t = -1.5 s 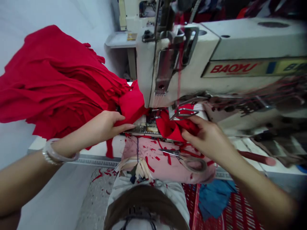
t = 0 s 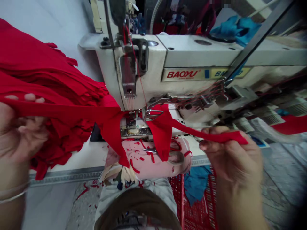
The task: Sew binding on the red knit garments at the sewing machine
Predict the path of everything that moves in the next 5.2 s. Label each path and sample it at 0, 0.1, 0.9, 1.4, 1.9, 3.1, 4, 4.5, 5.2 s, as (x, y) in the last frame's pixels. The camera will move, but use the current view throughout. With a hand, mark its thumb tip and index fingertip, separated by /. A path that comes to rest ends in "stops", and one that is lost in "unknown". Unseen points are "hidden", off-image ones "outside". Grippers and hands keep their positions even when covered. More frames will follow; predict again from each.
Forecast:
red knit garment: (114, 121) (111, 122) (116, 113) (116, 113) (116, 111) (109, 111) (112, 108) stops
right hand: (217, 137)/(211, 139) (180, 135)/(177, 141) (137, 137)/(132, 129) (135, 132)/(132, 125) (135, 129)/(130, 126) (176, 142)/(179, 146) (137, 134)/(134, 128) (136, 136)/(131, 129) (135, 129)/(131, 126)

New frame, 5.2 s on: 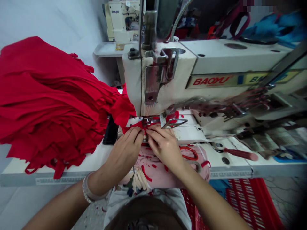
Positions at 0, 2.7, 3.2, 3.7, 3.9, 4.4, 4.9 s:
red knit garment: hidden (125, 123) (129, 123) (129, 127) (127, 123) (127, 117) (128, 118)
left hand: (138, 140)/(144, 132) (119, 156)/(107, 161) (121, 149)/(116, 144) (69, 139)/(78, 125) (42, 119)/(54, 97) (136, 142)/(142, 132) (138, 141)/(144, 133)
right hand: (150, 135)/(145, 131) (182, 149)/(178, 127) (204, 140)/(196, 136) (165, 145)/(159, 144) (151, 146)/(144, 140) (154, 142)/(149, 134) (150, 143)/(146, 134)

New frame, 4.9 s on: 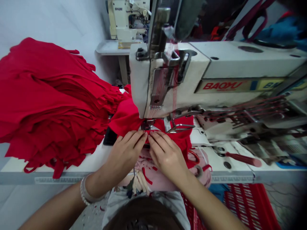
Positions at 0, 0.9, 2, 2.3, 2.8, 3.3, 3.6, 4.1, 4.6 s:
left hand: (139, 143)/(146, 135) (137, 139)/(146, 132) (85, 140)/(85, 139) (126, 131)/(133, 121) (138, 146)/(147, 136) (140, 148)/(147, 137) (140, 148)/(147, 137) (140, 142)/(145, 133) (139, 140)/(146, 133)
right hand: (152, 146)/(148, 136) (152, 138)/(147, 131) (241, 160)/(241, 167) (144, 149)/(139, 145) (160, 142)/(153, 135) (153, 148)/(150, 137) (153, 147)/(150, 136) (151, 139)/(147, 131) (152, 137)/(147, 132)

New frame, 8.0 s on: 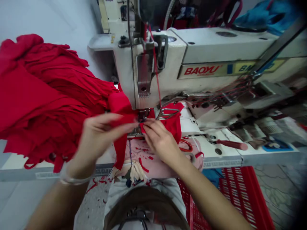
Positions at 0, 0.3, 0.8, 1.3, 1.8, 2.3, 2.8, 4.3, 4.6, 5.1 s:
red knit garment: (123, 115) (121, 111) (121, 111) (121, 111) (121, 110) (121, 110) (122, 111) (120, 108) stops
left hand: (117, 121)/(125, 115) (131, 134)/(137, 125) (134, 135)/(140, 125) (134, 133)/(139, 125) (134, 131)/(140, 126) (131, 131)/(140, 124) (133, 133)/(141, 124) (131, 137)/(139, 127) (135, 137)/(140, 128) (134, 135)/(141, 126)
right hand: (147, 133)/(141, 131) (152, 134)/(148, 124) (146, 137)/(142, 127) (146, 132)/(142, 124) (147, 129)/(141, 125) (148, 128)/(141, 122) (145, 132)/(140, 126) (151, 136)/(149, 129) (146, 138)/(143, 128) (147, 136)/(143, 127)

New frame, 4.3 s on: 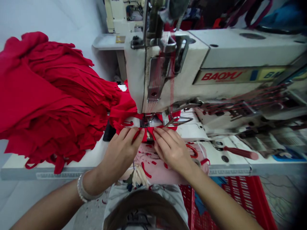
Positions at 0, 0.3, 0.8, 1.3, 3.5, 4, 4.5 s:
right hand: (156, 140)/(153, 134) (150, 142)/(148, 132) (152, 141)/(147, 131) (150, 136)/(146, 128) unknown

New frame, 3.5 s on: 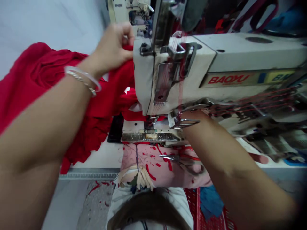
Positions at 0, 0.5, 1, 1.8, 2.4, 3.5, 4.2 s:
red knit garment: hidden hidden (131, 120) (136, 126) (129, 113) stops

